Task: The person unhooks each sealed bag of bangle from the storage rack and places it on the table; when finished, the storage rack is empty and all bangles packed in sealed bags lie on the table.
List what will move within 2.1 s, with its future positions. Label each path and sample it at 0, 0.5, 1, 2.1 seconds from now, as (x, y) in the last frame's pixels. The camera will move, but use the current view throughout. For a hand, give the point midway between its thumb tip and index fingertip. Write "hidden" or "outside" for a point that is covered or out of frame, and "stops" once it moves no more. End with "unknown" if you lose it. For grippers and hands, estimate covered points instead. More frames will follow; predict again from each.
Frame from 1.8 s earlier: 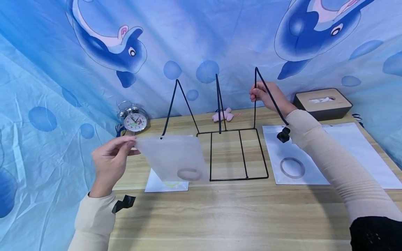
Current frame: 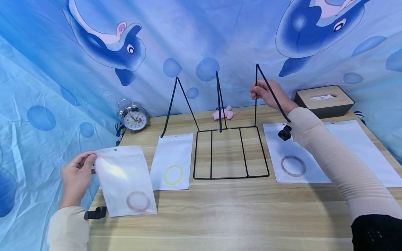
sealed bag with pinkish-brown bangle: (126, 181) (124, 175) hidden (134, 165)

